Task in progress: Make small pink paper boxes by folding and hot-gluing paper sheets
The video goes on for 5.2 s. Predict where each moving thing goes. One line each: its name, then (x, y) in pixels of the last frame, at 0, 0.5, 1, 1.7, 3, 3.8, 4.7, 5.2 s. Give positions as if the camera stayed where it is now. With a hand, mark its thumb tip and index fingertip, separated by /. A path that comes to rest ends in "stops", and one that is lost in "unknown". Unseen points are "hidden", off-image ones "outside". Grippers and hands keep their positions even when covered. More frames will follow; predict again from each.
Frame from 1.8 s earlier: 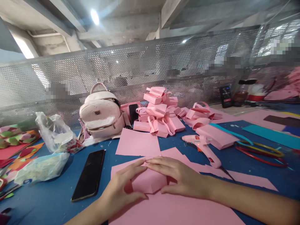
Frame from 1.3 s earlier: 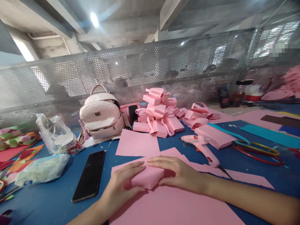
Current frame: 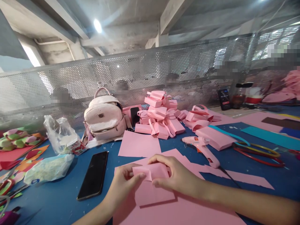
small folded pink paper box: (153, 185) (154, 184) (157, 190) (158, 196) (155, 188) (156, 183) (158, 197) (159, 198)
left hand: (146, 171)/(147, 174) (148, 178)/(145, 167) (148, 175)/(147, 168) (140, 177)/(143, 176) (144, 171)/(150, 173) (146, 177)/(152, 178) (138, 185)/(139, 184) (136, 185)/(138, 186)
right hand: (153, 184)/(147, 167) (152, 179)/(149, 167) (153, 185)/(147, 167) (159, 176)/(162, 175) (155, 168)/(152, 174) (157, 170)/(151, 176) (168, 170)/(151, 178) (159, 174)/(152, 180)

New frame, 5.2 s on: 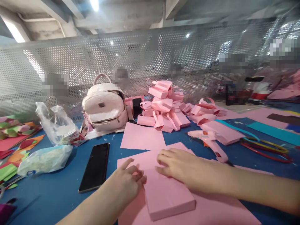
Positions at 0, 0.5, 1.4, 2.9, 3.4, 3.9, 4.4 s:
small folded pink paper box: (167, 193) (169, 194) (157, 179) (156, 170) (159, 170) (176, 187) (177, 196)
left hand: (142, 179)/(143, 179) (144, 178)/(146, 179) (134, 158)/(143, 162) (147, 179)/(159, 167) (149, 179)/(159, 165) (155, 204)/(166, 165) outside/(149, 156)
right hand: (168, 169)/(160, 175) (192, 168)/(178, 173) (168, 155)/(158, 155) (169, 169)/(161, 157) (171, 163)/(162, 158) (169, 159)/(162, 153) (168, 173)/(161, 166)

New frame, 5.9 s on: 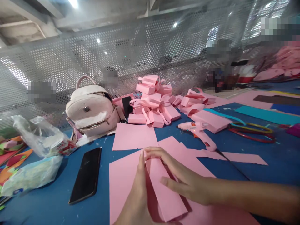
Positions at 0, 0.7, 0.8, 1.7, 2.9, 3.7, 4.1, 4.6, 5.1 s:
small folded pink paper box: (165, 189) (146, 175) (146, 176) (146, 178) (144, 180) (147, 179) (142, 170) (146, 173) (155, 167)
left hand: (177, 224)/(140, 152) (153, 197)/(127, 147) (153, 197)/(126, 147) (151, 205)/(130, 145) (145, 214)/(136, 148) (153, 211)/(147, 159) (126, 180)/(148, 163) (128, 185)/(150, 166) (120, 133)/(119, 129)
right hand: (159, 180)/(146, 154) (161, 185)/(144, 172) (161, 185)/(144, 173) (160, 191)/(141, 166) (162, 180)/(142, 170) (164, 171)/(145, 159) (159, 164)/(148, 155) (158, 175)/(147, 153) (160, 149)/(157, 150)

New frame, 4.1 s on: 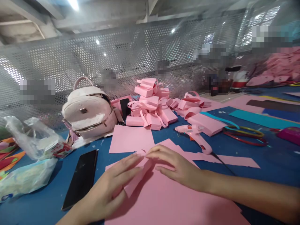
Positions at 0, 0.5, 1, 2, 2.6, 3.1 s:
small folded pink paper box: (138, 174) (142, 177) (149, 165) (134, 144) (128, 139) (128, 139)
pink paper sheet: (132, 139) (132, 139) (132, 139) (82, 136) (125, 211) (156, 203)
left hand: (122, 184)/(144, 167) (124, 189)/(146, 169) (117, 135)/(117, 131) (46, 149)/(19, 126) (97, 169)/(96, 166) (141, 177)/(139, 159)
right hand: (156, 168)/(144, 158) (154, 179)/(143, 157) (156, 152)/(153, 153) (141, 155)/(139, 137) (127, 155)/(128, 160) (168, 162)/(169, 158)

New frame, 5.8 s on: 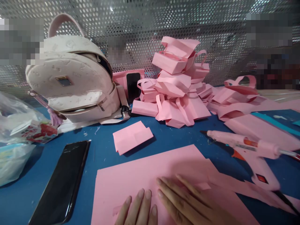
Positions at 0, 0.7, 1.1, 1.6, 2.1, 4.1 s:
pink paper sheet: hidden (165, 216) outside outside outside outside

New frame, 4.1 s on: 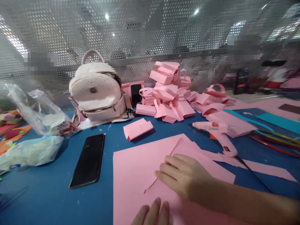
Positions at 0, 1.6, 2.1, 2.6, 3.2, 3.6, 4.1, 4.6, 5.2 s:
pink paper sheet: (187, 197) (186, 196) (186, 196) (199, 204) (184, 204) (178, 196) (184, 200) (187, 219) outside
right hand: (163, 171)/(160, 178) (164, 174)/(161, 179) (173, 183)/(160, 168) (182, 160)/(178, 159) (166, 164)/(162, 168) (172, 172)/(165, 170) (194, 160)/(197, 168) (184, 163)/(183, 164) (137, 161)/(138, 159)

